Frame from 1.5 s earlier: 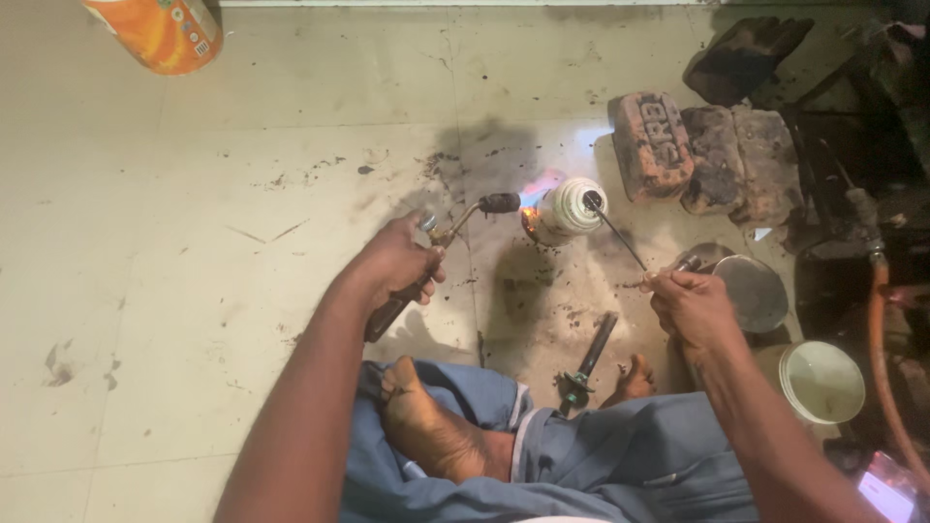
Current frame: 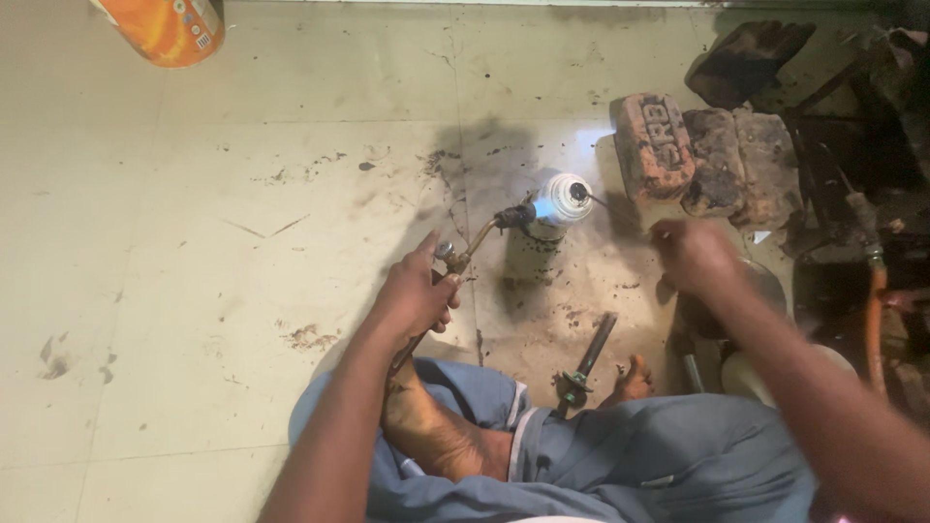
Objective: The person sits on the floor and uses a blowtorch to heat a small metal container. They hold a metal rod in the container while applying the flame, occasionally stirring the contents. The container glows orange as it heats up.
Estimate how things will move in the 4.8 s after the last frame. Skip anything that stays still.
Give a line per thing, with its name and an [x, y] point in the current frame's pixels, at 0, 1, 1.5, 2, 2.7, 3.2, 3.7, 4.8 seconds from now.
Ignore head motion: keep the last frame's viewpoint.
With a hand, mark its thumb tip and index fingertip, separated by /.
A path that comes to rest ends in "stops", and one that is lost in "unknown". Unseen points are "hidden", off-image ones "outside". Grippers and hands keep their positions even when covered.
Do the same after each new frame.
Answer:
brass-necked blowtorch: [458, 263] [465, 274] [456, 275] [487, 293] [499, 320] [483, 303] [498, 316] [458, 333]
thin metal rod: [639, 230] [627, 229] [591, 253] [640, 232] [609, 259] [625, 268] [624, 268] [686, 182]
white ridged metal container: [562, 202] [562, 196] [564, 198] [559, 200] [560, 202] [575, 201] [576, 203] [580, 187]
left hand: [454, 280]/[437, 231] [465, 290]/[445, 245] [456, 290]/[432, 243] [486, 313]/[462, 268] [497, 338]/[467, 292] [483, 324]/[453, 280] [498, 334]/[468, 286] [458, 356]/[427, 306]
right hand: [659, 244]/[655, 241] [641, 242]/[635, 248] [595, 262]/[587, 268] [660, 246]/[654, 248] [614, 273]/[607, 282] [630, 282]/[622, 290] [629, 279]/[621, 289] [730, 193]/[709, 189]

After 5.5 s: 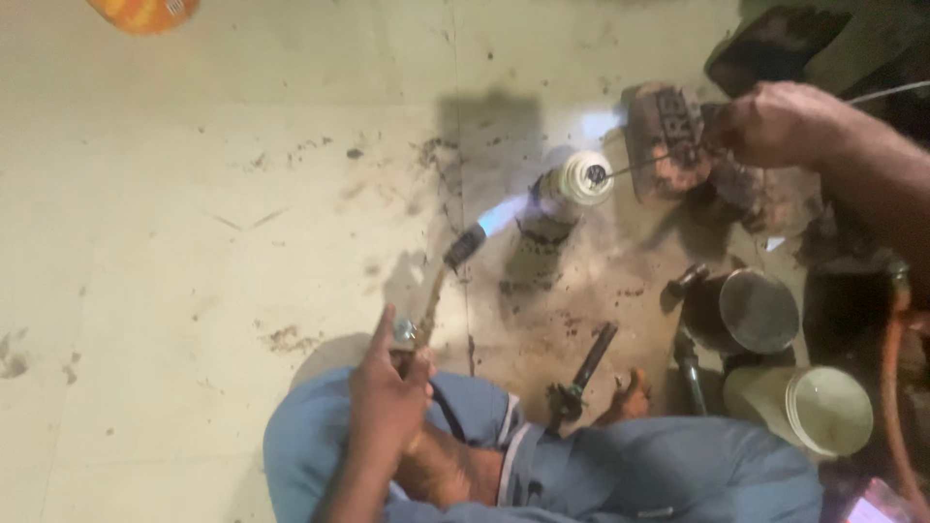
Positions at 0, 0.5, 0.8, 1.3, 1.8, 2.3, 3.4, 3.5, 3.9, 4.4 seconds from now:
brass-necked blowtorch: [423, 334] [415, 318] [420, 313] [406, 293] [407, 284] [419, 287] [490, 263] [491, 261] [477, 247] [479, 241]
thin metal rod: [683, 150] [650, 230] [593, 219] [640, 151] [613, 159] [627, 203] [612, 228] [617, 221] [617, 223] [612, 231]
white ridged metal container: [574, 183] [573, 183] [569, 165] [551, 170] [539, 168] [549, 170] [565, 159] [575, 153] stops
left hand: [426, 350]/[386, 301] [420, 339]/[378, 291] [425, 335]/[380, 288] [411, 312]/[368, 271] [413, 305]/[371, 264] [425, 306]/[382, 268] [494, 283]/[464, 248] [495, 276]/[463, 238] [481, 263]/[447, 223] [481, 259]/[452, 219]
right hand: [722, 136]/[701, 135] [676, 257]/[663, 249] [599, 232]/[579, 231] [699, 155]/[715, 165] [650, 158]/[624, 162] [645, 223]/[638, 226] [616, 245]/[611, 258] [618, 241]/[613, 255] [617, 239]/[612, 254] [611, 247]/[606, 259]

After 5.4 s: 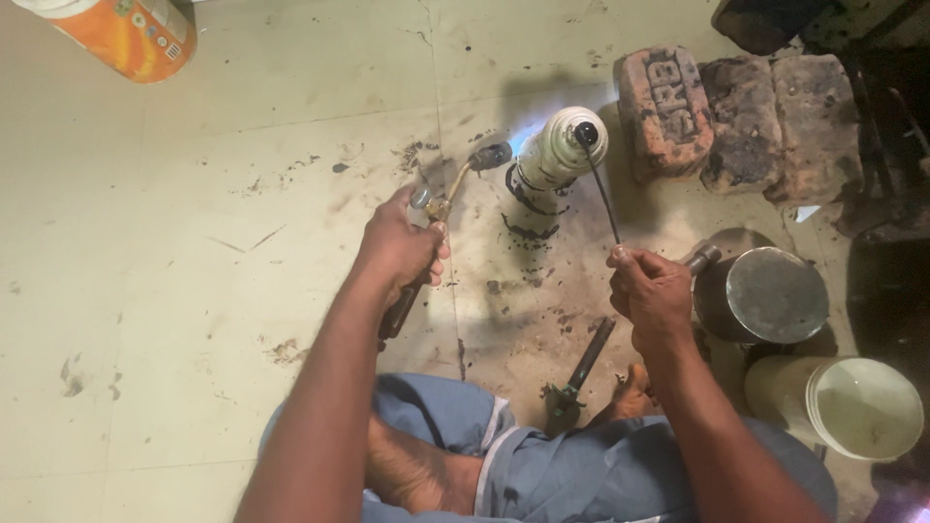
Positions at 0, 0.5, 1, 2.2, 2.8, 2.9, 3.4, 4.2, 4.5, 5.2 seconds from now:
brass-necked blowtorch: [439, 211] [443, 224] [491, 303] [504, 317] [404, 265] [389, 251] [371, 218] [369, 213] [360, 215] [361, 224]
thin metal rod: [613, 231] [610, 233] [605, 235] [594, 237] [597, 239] [596, 240] [591, 240] stops
white ridged metal container: [562, 150] [562, 154] [556, 160] [543, 162] [541, 167] [536, 170] [529, 170] [515, 177] [516, 178] [522, 173]
left hand: [439, 230]/[417, 185] [442, 246]/[409, 189] [493, 327]/[442, 272] [508, 348]/[446, 294] [403, 287]/[365, 231] [386, 272]/[350, 218] [366, 235]/[336, 184] [364, 231]/[347, 173] [354, 232]/[342, 171] [355, 244]/[344, 175]
right hand: [620, 253]/[612, 267] [617, 253]/[610, 268] [610, 255]/[605, 270] [602, 257]/[595, 268] [605, 258]/[599, 273] [604, 260]/[599, 273] [599, 260]/[593, 273] stops

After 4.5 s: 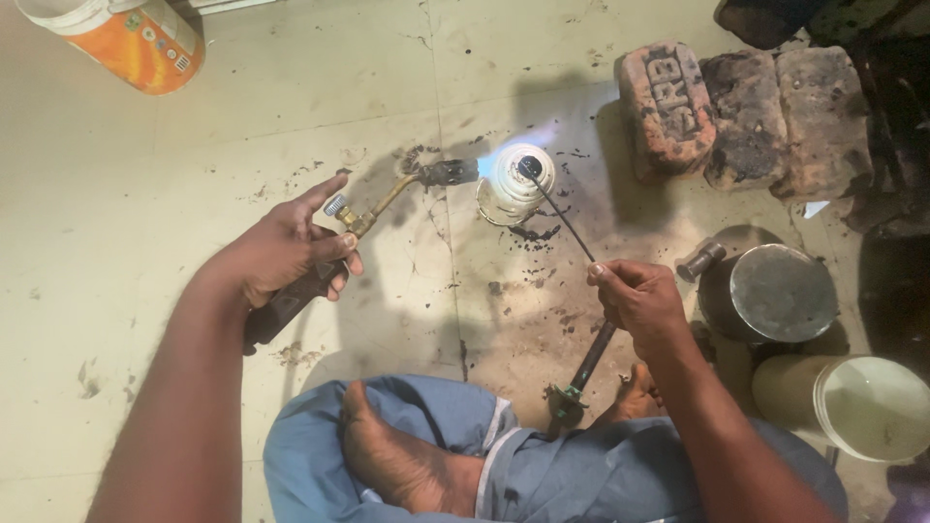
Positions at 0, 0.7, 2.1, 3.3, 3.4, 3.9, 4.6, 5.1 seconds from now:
brass-necked blowtorch: [360, 224] [361, 233] [373, 218] [381, 250] [388, 254] [425, 286] [448, 311] [452, 331]
white ridged metal container: [517, 183] [524, 178] [530, 170] [534, 164] [534, 164] [541, 163] stops
left hand: [354, 241]/[344, 181] [354, 253]/[345, 185] [369, 234]/[342, 181] [379, 271]/[335, 208] [386, 275]/[339, 213] [426, 308]/[367, 253] [454, 334]/[395, 285] [458, 356]/[398, 307]

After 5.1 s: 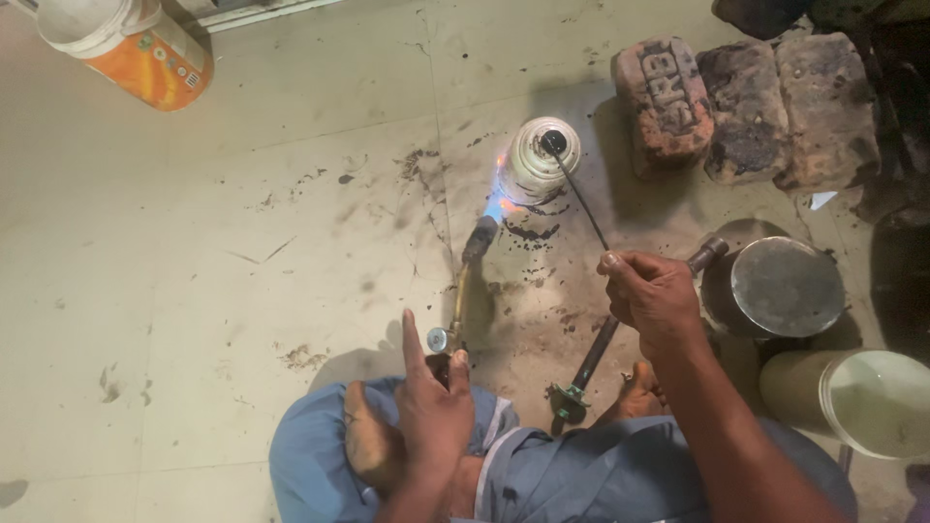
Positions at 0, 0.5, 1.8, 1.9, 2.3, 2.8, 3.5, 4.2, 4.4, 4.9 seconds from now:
brass-necked blowtorch: [455, 333] [488, 342] [424, 302] [417, 301] [391, 263] [366, 248] [328, 249] [331, 254] [338, 254] [339, 264]
thin metal rod: [602, 240] [597, 240] [590, 243] [592, 243] [586, 247] [569, 253] [571, 255] [575, 255] stops
white ridged metal container: [541, 158] [537, 159] [523, 170] [523, 169] [517, 178] [495, 190] [496, 190] [500, 188] [501, 188] [511, 181]
left hand: [461, 356]/[402, 310] [493, 371]/[436, 313] [428, 327]/[361, 271] [421, 322]/[357, 265] [387, 285]/[345, 233] [362, 268]/[340, 214] [325, 266]/[311, 213] [330, 269]/[311, 223] [333, 269]/[317, 217] [337, 284]/[305, 215]
right hand: [610, 260]/[604, 271] [606, 262]/[600, 273] [602, 264]/[595, 276] [602, 264]/[594, 276] [598, 266]/[591, 278] [581, 272]/[576, 285] [583, 274]/[578, 287] [586, 273]/[580, 285] stops

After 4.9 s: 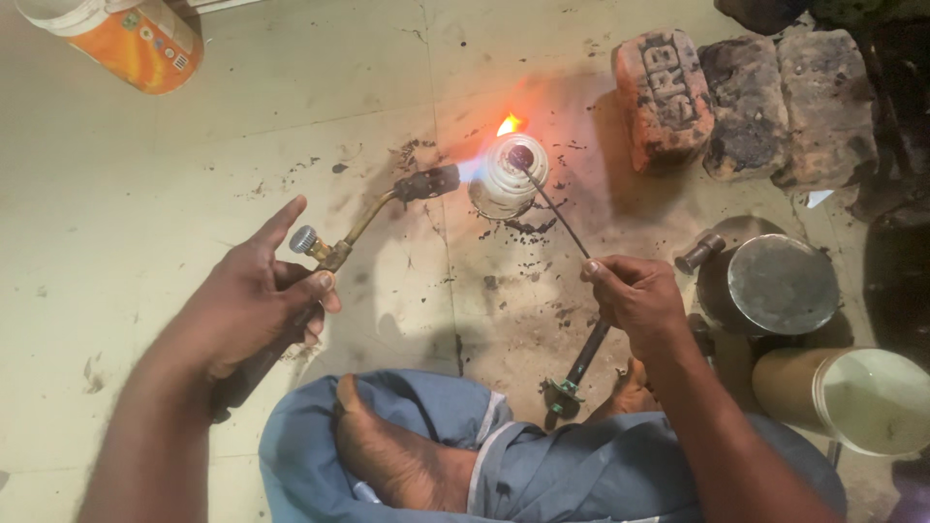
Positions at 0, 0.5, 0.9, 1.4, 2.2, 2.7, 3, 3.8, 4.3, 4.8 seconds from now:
brass-necked blowtorch: [333, 257] [389, 274] [448, 300] [479, 311] [480, 316] [487, 316] [481, 316] [451, 320] [440, 332] [407, 315]
thin metal rod: [580, 247] [591, 240] [595, 238] [597, 235] [594, 237] stops
white ridged metal container: [510, 174] [527, 164] [539, 158] [542, 153] [537, 156] [532, 159] [531, 158] [527, 159] [526, 163] [522, 165]
left hand: [331, 277]/[298, 205] [387, 303]/[325, 212] [449, 329]/[389, 257] [478, 343]/[418, 279] [482, 349]/[422, 291] [487, 350]/[426, 291] [483, 350]/[422, 292] [458, 350]/[384, 291] [443, 359]/[382, 302] [409, 348]/[337, 291]

